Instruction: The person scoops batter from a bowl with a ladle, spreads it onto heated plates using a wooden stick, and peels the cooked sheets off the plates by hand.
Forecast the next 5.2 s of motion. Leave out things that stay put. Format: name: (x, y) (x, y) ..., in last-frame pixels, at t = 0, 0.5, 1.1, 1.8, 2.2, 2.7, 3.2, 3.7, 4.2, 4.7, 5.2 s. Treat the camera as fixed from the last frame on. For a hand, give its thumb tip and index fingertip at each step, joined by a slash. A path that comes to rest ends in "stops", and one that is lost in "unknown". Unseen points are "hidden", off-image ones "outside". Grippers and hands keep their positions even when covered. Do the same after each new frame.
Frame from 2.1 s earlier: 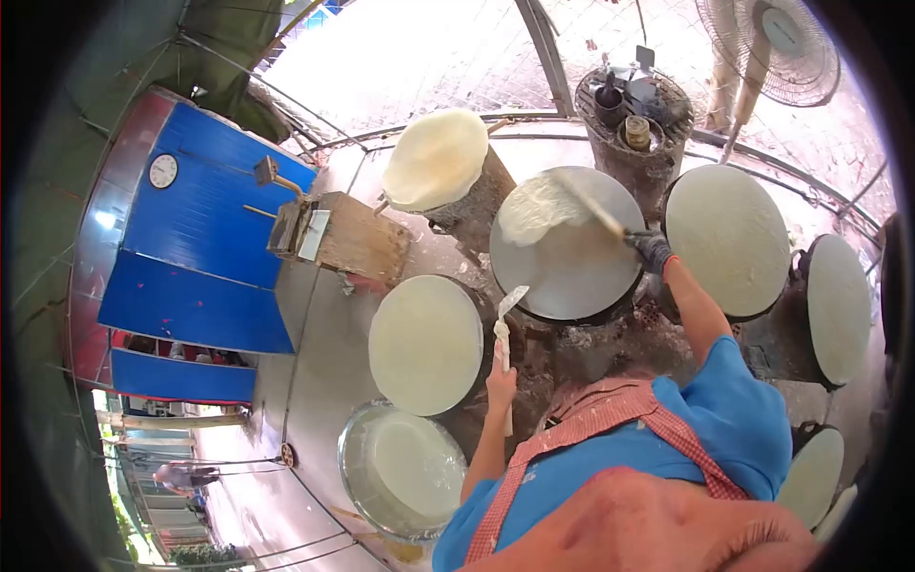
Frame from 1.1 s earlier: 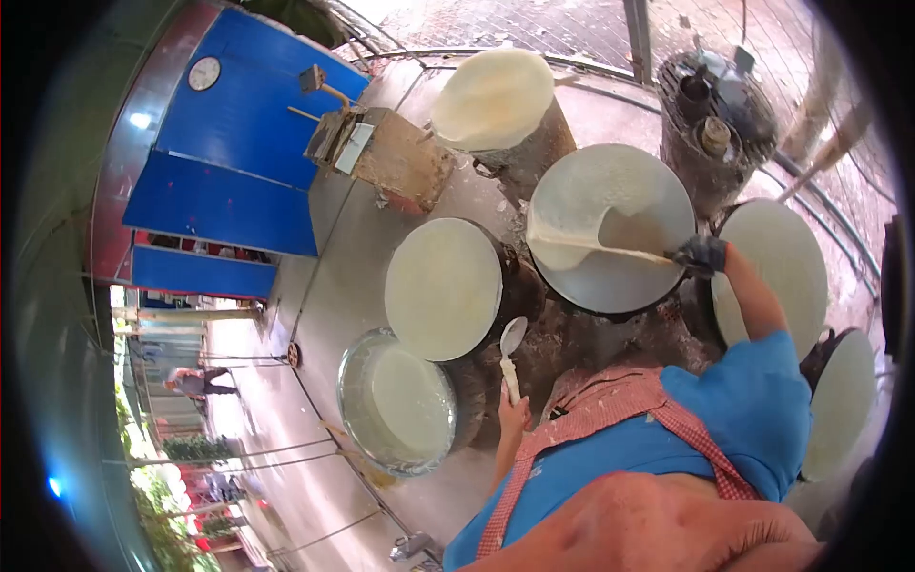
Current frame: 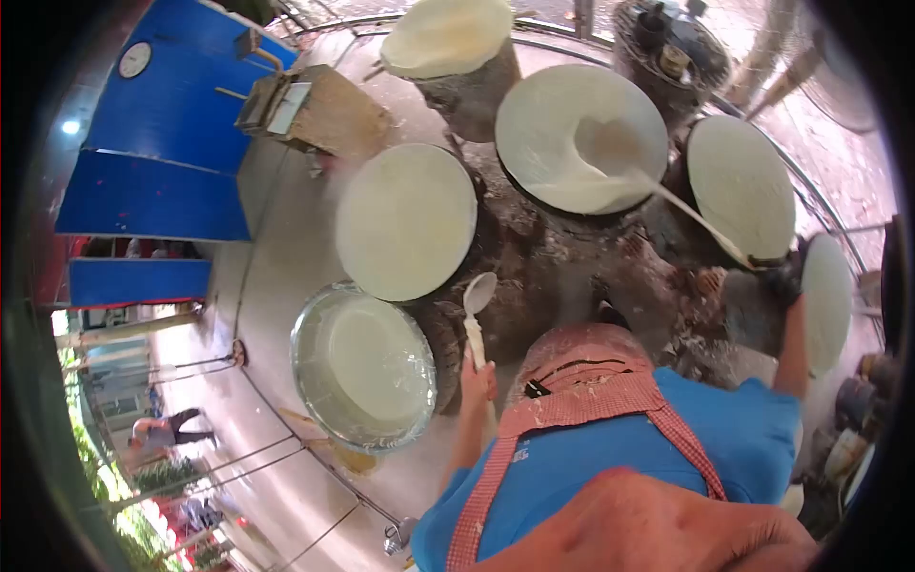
metal ladle with pale handle: (475, 337) (450, 372) (452, 378) (507, 337) (531, 321) (492, 331) (483, 313) (529, 197) (541, 256) (659, 339) (740, 417)
long flat wooden stick: (696, 217) (613, 233) (610, 208) (653, 156) (643, 105) (662, 158) (641, 135) (678, 171) (606, 217) (697, 317) (771, 424)
left hand: (493, 370)/(470, 346) (457, 402)/(452, 376) (454, 412)/(456, 426) (503, 359)/(499, 376) (525, 347)/(522, 362) (497, 353)/(496, 365) (482, 326)/(478, 342) (543, 203)/(535, 209) (545, 265)/(546, 273) (651, 343)/(670, 348) (735, 411)/(739, 425)
right hand: (744, 261)/(737, 258) (627, 299)/(627, 293) (617, 253)/(618, 245) (667, 222)/(666, 216) (662, 155)/(665, 153) (656, 201)/(653, 194) (667, 173)/(666, 166) (691, 223)/(691, 210) (649, 293)/(652, 277) (694, 404)/(707, 391) (722, 480)/(733, 478)

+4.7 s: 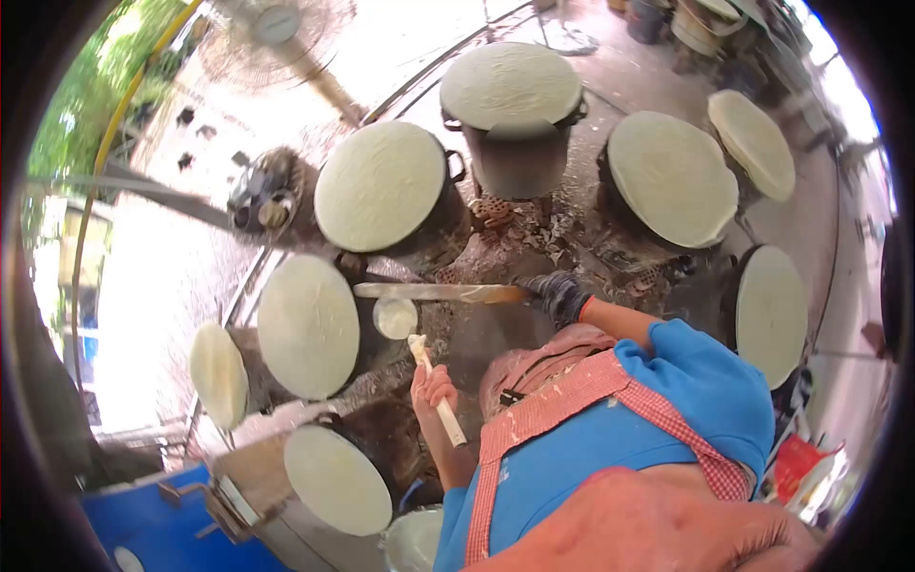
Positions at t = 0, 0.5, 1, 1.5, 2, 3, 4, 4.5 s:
metal ladle with pale handle: (422, 357) (544, 257) (505, 256) (524, 248) (608, 226) (552, 285) (649, 326) (611, 298)
long flat wooden stick: (440, 292) (602, 178) (576, 157) (705, 49) (820, 155) (639, 184) (821, 295) (820, 121)
thin round cooked sheet: (672, 179) (672, 179) (677, 172) (716, 116) (754, 126) (752, 145) stops
thin round cooked sheet: (772, 315) (772, 315) (772, 315) (772, 315) (772, 315) (772, 315) (807, 315) (852, 219)
left hand: (425, 364)/(434, 347) (533, 265)/(553, 257) (498, 267)/(501, 275) (523, 258)/(521, 272) (600, 234)/(615, 228) (549, 293)/(547, 308) (635, 336)/(646, 340) (604, 310)/(595, 322)
right hand: (533, 300)/(527, 280) (658, 243)/(661, 226) (654, 195)/(655, 191) (719, 64)/(722, 64) (803, 159)/(800, 166) (686, 240)/(686, 218) (819, 327)/(820, 326) (860, 186)/(861, 190)

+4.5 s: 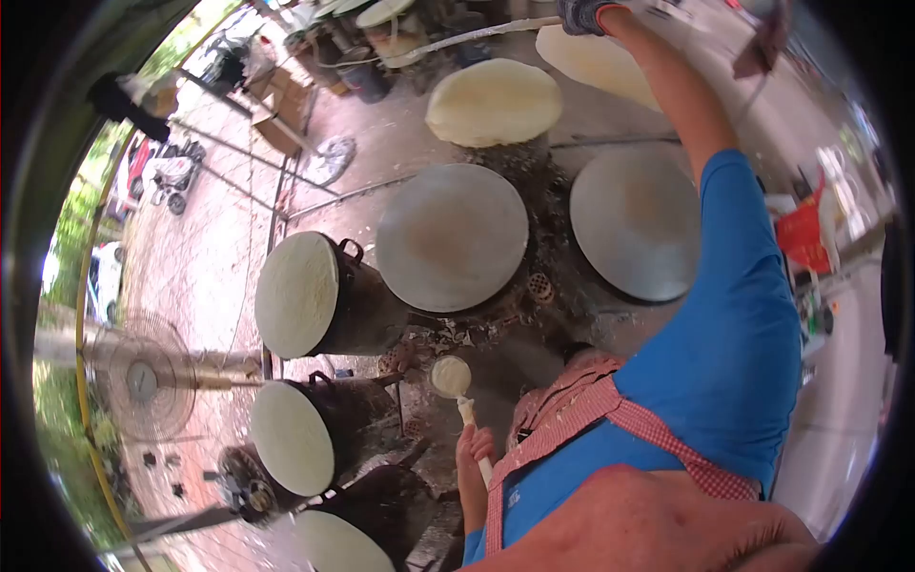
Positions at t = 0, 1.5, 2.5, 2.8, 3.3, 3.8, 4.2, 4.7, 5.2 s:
metal ladle with pale handle: (466, 412) (511, 527) (603, 547) (606, 536) outside outside (507, 568) (588, 193) (589, 153)
long flat wooden stick: (479, 34) (388, 462) (558, 565) (573, 567) outside outside (515, 490) (687, 187) (669, 150)
thin round cooked sheet: (600, 64) (469, 88) stops
left hand: (469, 425)/(469, 440) (510, 521)/(509, 518) (599, 547)/(603, 545) (597, 538)/(602, 536) outside outside (513, 568)/(528, 568) (601, 210)/(594, 203) (592, 174)/(585, 144)
right hand: (575, 21)/(581, 21) (430, 408)/(417, 401) (525, 565)/(518, 565) (546, 564)/(537, 563) outside outside (585, 445)/(572, 439) (720, 253)/(722, 233) (686, 218)/(683, 214)

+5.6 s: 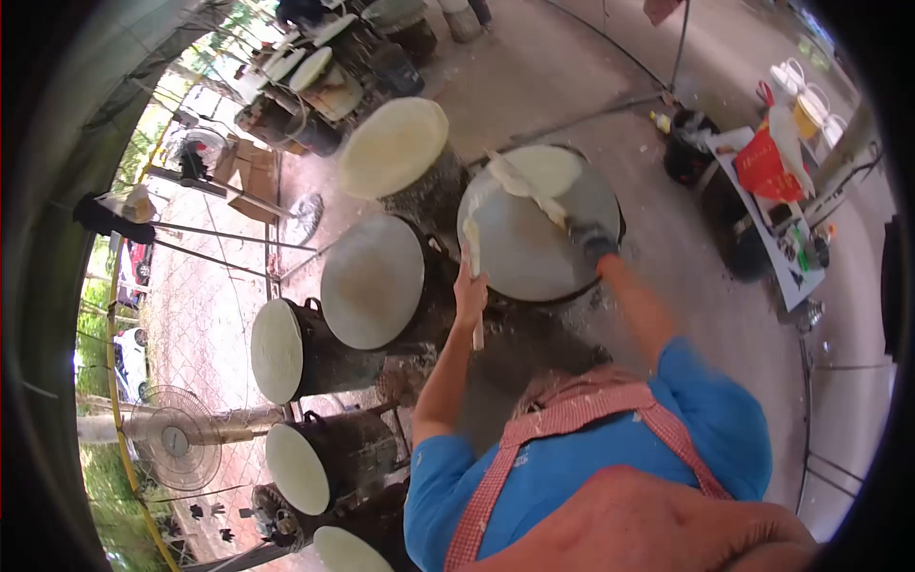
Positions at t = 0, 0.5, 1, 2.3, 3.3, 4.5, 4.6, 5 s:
metal ladle with pale handle: (473, 257) (469, 311) (475, 312) (490, 409) (446, 447) (503, 419) (507, 416) (501, 420)
long flat wooden stick: (533, 192) (584, 202) (553, 213) (542, 241) (531, 308) (590, 289) (609, 221) (542, 246)
left hand: (484, 275)/(463, 243) (476, 342)/(459, 315) (488, 342)/(467, 319) (511, 418)/(498, 410) (452, 469)/(454, 465) (505, 432)/(499, 445) (508, 424)/(503, 437) (503, 442)/(503, 449)
right hand: (585, 224)/(584, 221) (599, 238)/(594, 241) (597, 229)/(597, 233) (603, 206)/(609, 209) (579, 347)/(576, 332) (620, 299)/(623, 297) (631, 260)/(632, 264) (592, 258)/(592, 249)

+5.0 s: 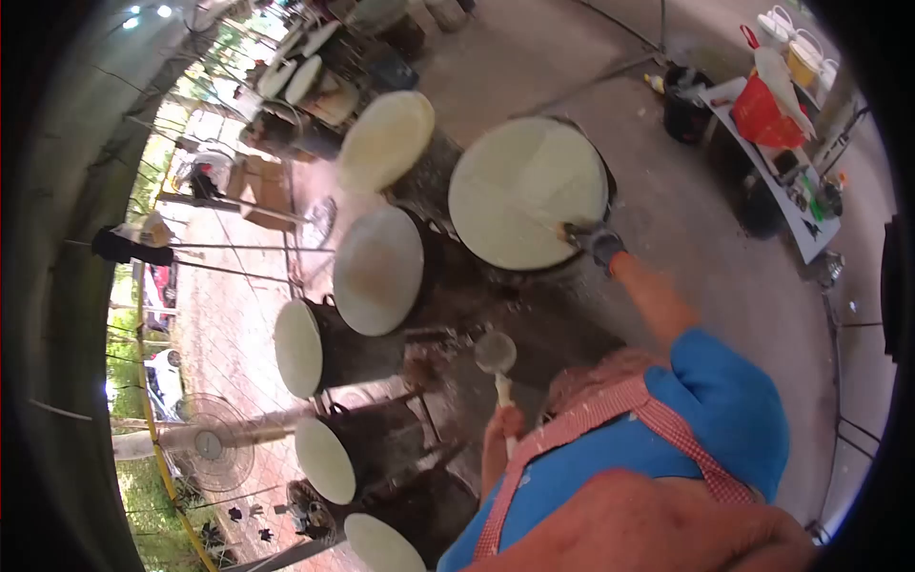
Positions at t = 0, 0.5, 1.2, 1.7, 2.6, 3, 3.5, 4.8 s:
metal ladle with pale handle: (503, 389) (474, 397) (480, 277) (485, 349) (653, 568) (672, 529) outside (357, 370)
long flat wooden stick: (532, 214) (573, 185) (596, 178) (519, 272) (566, 569) (627, 555) outside (431, 270)
left hand: (507, 412)/(507, 419) (476, 414)/(475, 427) (491, 277)/(487, 289) (487, 354)/(489, 365) (663, 559)/(654, 563) (669, 527)/(671, 528) outside (364, 377)/(364, 377)
right hand: (583, 220)/(584, 212) (610, 222)/(610, 214) (629, 231)/(629, 224) (589, 308)/(585, 288) (550, 549)/(543, 545) (601, 551)/(590, 548) outside (512, 269)/(508, 256)

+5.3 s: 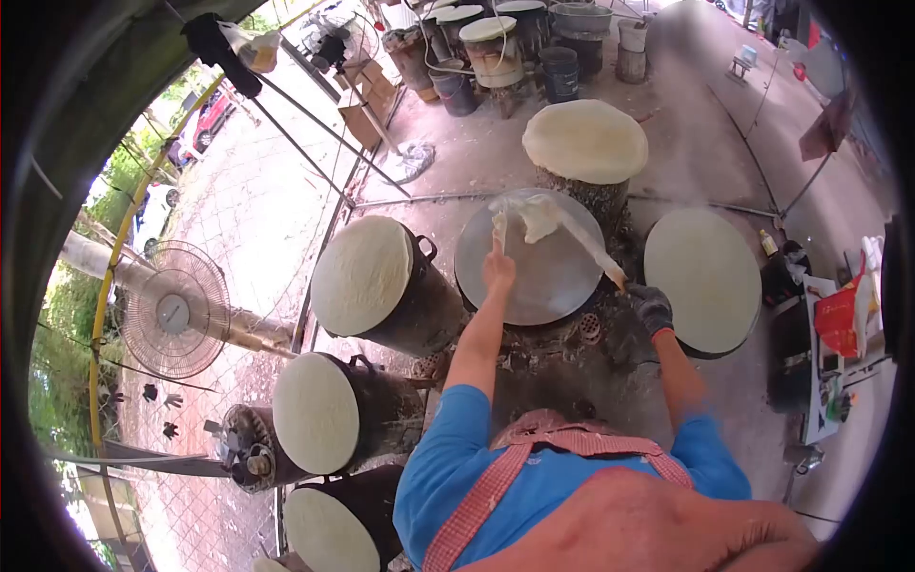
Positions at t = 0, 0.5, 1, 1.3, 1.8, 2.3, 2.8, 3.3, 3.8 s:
metal ladle with pale handle: (499, 236) (456, 287) (446, 334) (450, 337) (453, 340) (457, 394) (460, 414) (468, 433) (447, 440)
long flat wooden stick: (586, 240) (534, 236) (574, 241) (574, 220) (527, 254) (529, 256) (531, 264) (529, 261) (636, 301)
left hand: (504, 257)/(493, 231) (463, 301)/(445, 274) (454, 362)/(441, 332) (461, 363)/(445, 335) (469, 366)/(449, 347) (480, 410)/(454, 396) (480, 425)/(457, 417) (489, 443)/(464, 436) (461, 455)/(450, 444)
right hand: (625, 294)/(623, 282) (570, 267)/(574, 262) (578, 276)/(577, 272) (588, 258)/(584, 259) (585, 263)/(578, 260) (590, 244)/(581, 242) (586, 244)/(579, 245) (586, 230)/(585, 234) (695, 340)/(687, 334)

